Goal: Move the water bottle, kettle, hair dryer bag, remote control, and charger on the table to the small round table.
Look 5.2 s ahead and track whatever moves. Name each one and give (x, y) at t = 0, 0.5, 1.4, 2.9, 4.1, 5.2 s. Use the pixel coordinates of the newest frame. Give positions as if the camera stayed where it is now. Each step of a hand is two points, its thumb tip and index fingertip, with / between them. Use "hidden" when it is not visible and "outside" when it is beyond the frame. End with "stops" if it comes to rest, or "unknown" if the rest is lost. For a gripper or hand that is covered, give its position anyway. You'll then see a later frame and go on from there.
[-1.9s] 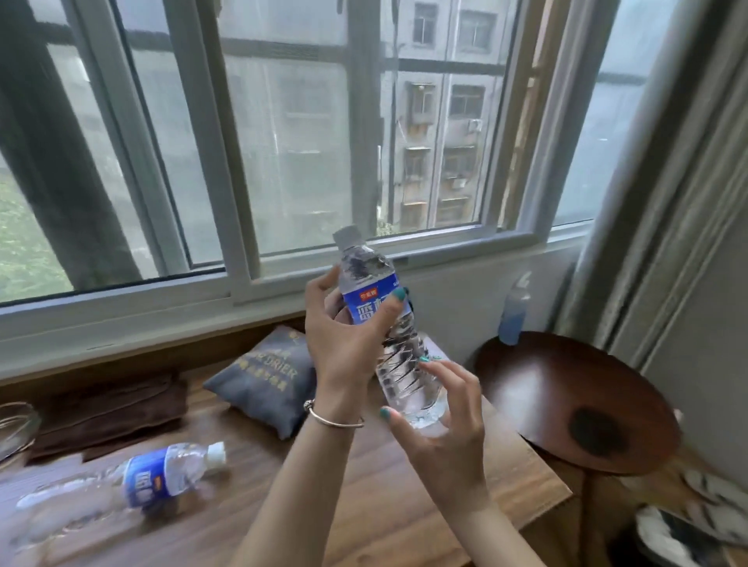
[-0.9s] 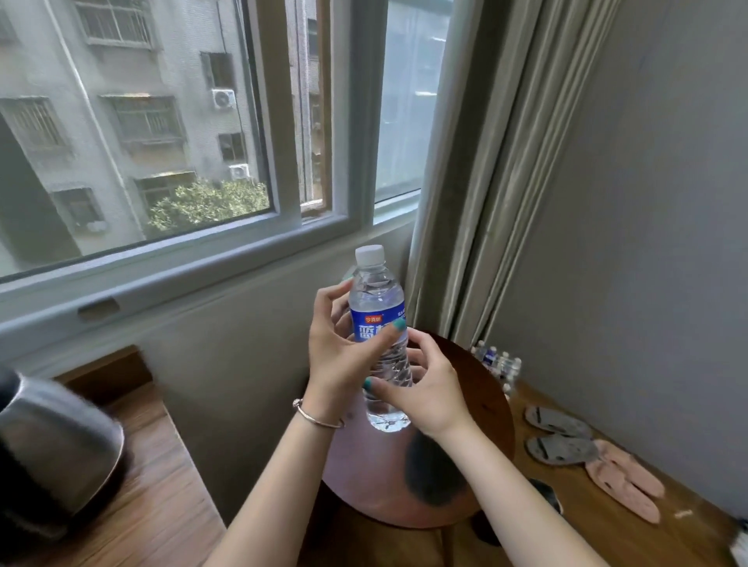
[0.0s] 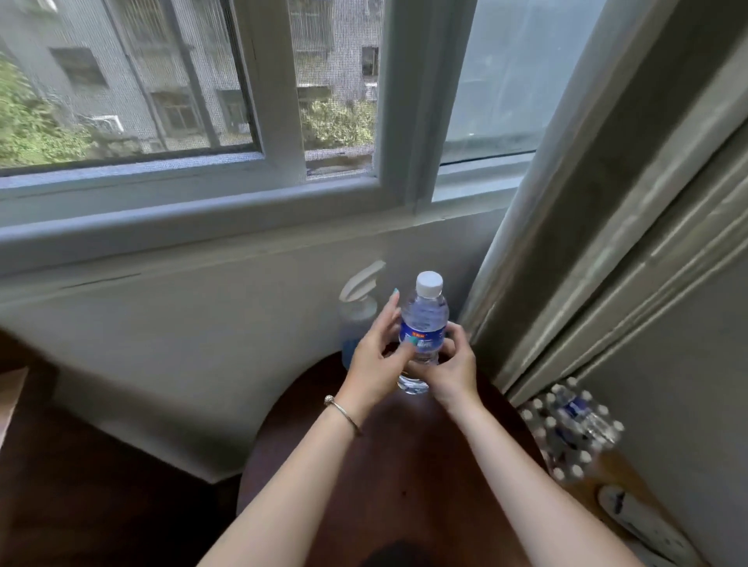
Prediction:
clear water bottle with blue label: (422, 333) (403, 323) (399, 323) hidden hidden (394, 332)
left hand: (412, 346)/(395, 296) (385, 362)/(383, 314) (404, 371)/(380, 321) unknown
right hand: (404, 367)/(430, 334) (387, 355)/(408, 321) (393, 359)/(421, 314) unknown

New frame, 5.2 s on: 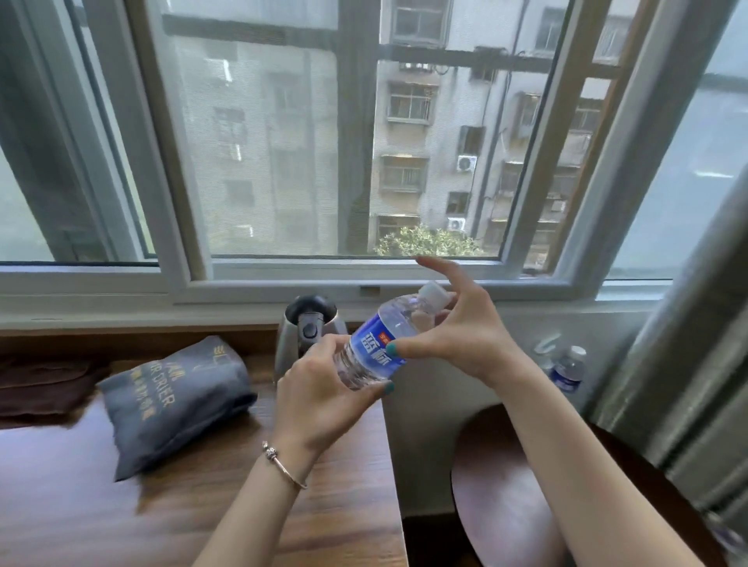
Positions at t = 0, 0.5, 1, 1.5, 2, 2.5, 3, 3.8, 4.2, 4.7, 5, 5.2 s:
clear water bottle with blue label: (380, 343) (497, 323) (587, 344) (633, 364) (607, 384) (599, 392) stops
steel kettle with black handle: (309, 333) (309, 333) (309, 333) (309, 333) (309, 333) (309, 333) (309, 333) (309, 333) (309, 333) (315, 353) (318, 361) (330, 370)
left hand: (394, 385)/(361, 346) (524, 362)/(478, 330) (617, 369)/(564, 316) (646, 393)/(613, 345) (598, 424)/(575, 391) (597, 425)/(574, 394) (589, 421)/(569, 393) (538, 369)/(522, 347) (444, 370)/(442, 364) (313, 418)/(297, 424) (300, 401)/(288, 406) (323, 395)/(300, 366)
right hand: (391, 352)/(409, 263) (511, 311)/(548, 239) (590, 340)/(628, 270) (635, 360)/(670, 319) (604, 382)/(621, 350) (595, 389)/(611, 358) (594, 397)/(617, 361) (545, 371)/(568, 324) (437, 349)/(439, 328) (286, 353)/(303, 349) (321, 358)/(323, 364) (343, 369)/(342, 376)

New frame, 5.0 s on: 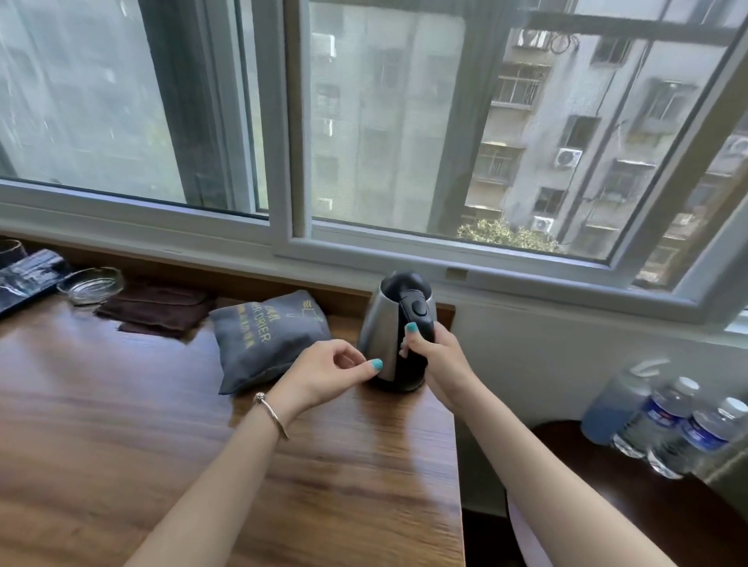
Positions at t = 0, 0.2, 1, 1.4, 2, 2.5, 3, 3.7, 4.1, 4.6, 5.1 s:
steel kettle with black handle: (397, 331) (407, 341) (550, 374) (592, 413) (573, 431) (580, 432) (586, 430) (581, 424) stops
left hand: (382, 363)/(368, 365) (403, 362)/(382, 331) (573, 367)/(580, 311) (606, 411)/(606, 365) (589, 425)/(581, 391) (587, 426)/(584, 393) (590, 434)/(588, 390) (562, 409)/(560, 382) (471, 370)/(469, 337) (323, 334)/(318, 300) (271, 320)/(255, 290)
right hand: (403, 328)/(404, 334) (425, 342)/(422, 349) (639, 386)/(634, 404) (660, 417)/(659, 434) (620, 434)/(636, 447) (639, 434)/(628, 444) (640, 433)/(636, 429) (620, 417)/(642, 403) (508, 361)/(526, 335) (350, 350)/(364, 316) (287, 340)/(330, 316)

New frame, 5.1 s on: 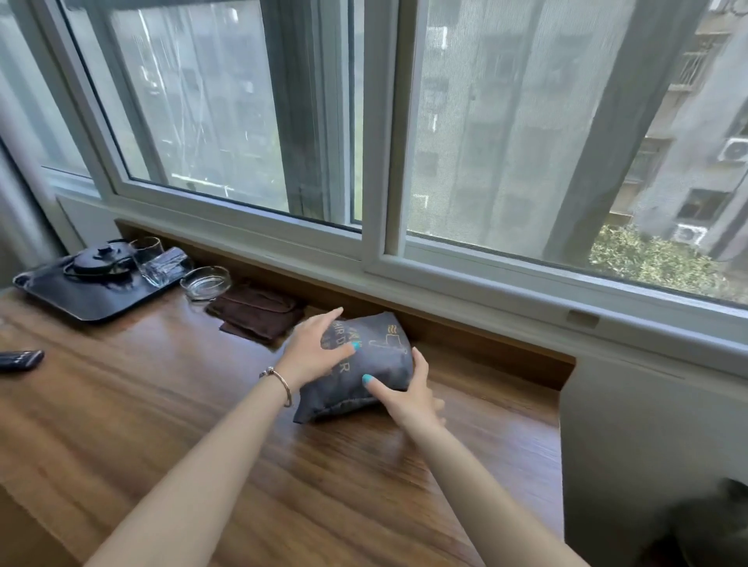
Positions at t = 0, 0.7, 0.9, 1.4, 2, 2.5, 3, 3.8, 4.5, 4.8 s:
grey hair dryer bag: (354, 366) (369, 380) (378, 386) (463, 406) outside outside outside outside outside outside
left hand: (352, 346)/(340, 309) (355, 349)/(361, 326) (352, 355)/(361, 329) (425, 400)/(430, 329) outside outside outside outside outside outside
right hand: (365, 374)/(415, 349) (320, 367)/(407, 358) (320, 380)/(403, 350) (404, 433)/(511, 386) outside outside outside outside outside outside

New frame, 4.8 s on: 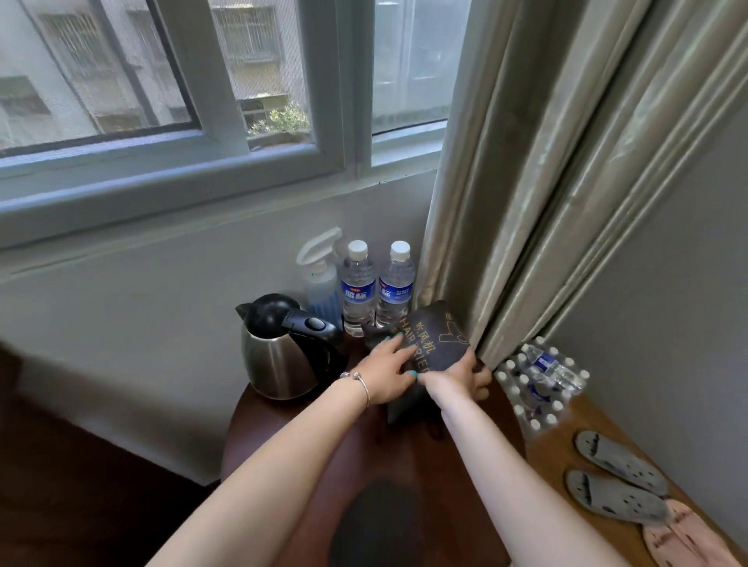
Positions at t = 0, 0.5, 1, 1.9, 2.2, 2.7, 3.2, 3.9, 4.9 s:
left hand: (412, 371)/(412, 342) (291, 372)/(297, 367) outside unknown
right hand: (416, 374)/(466, 349) (320, 351)/(339, 316) outside unknown

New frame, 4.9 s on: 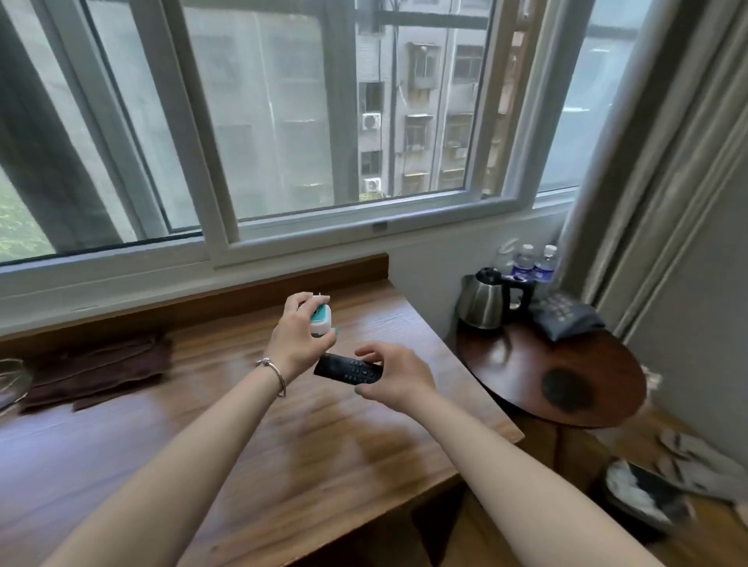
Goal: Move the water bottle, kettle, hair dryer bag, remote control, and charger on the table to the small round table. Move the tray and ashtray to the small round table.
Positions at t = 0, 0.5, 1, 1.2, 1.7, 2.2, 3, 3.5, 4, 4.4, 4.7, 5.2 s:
black remote control: (353, 371) (506, 357) (550, 334) (550, 331) (540, 333) (530, 328) (524, 323) (533, 316) hidden hidden hidden hidden
white and teal plug-in charger: (319, 318) (465, 312) (499, 313) (499, 321) (494, 328) (494, 325) (494, 324) (494, 324) (494, 324) (494, 324) hidden hidden
left hand: (334, 333)/(325, 297) (474, 332)/(455, 298) (508, 330)/(495, 320) (511, 336)/(496, 322) (504, 343)/(490, 323) (501, 339)/(482, 315) (494, 334)/(473, 312) (480, 324)/(466, 308) (411, 313)/(407, 310) (264, 427)/(263, 443) (116, 566)/outside outside
right hand: (356, 388)/(354, 354) (506, 370)/(508, 348) (553, 345)/(555, 330) (553, 343)/(554, 327) (546, 343)/(545, 332) (531, 336)/(539, 328) (525, 329)/(529, 320) (543, 321)/(543, 310) (484, 287)/(481, 277) (343, 365)/(345, 360) (233, 434)/(234, 424) (53, 461)/(56, 472)

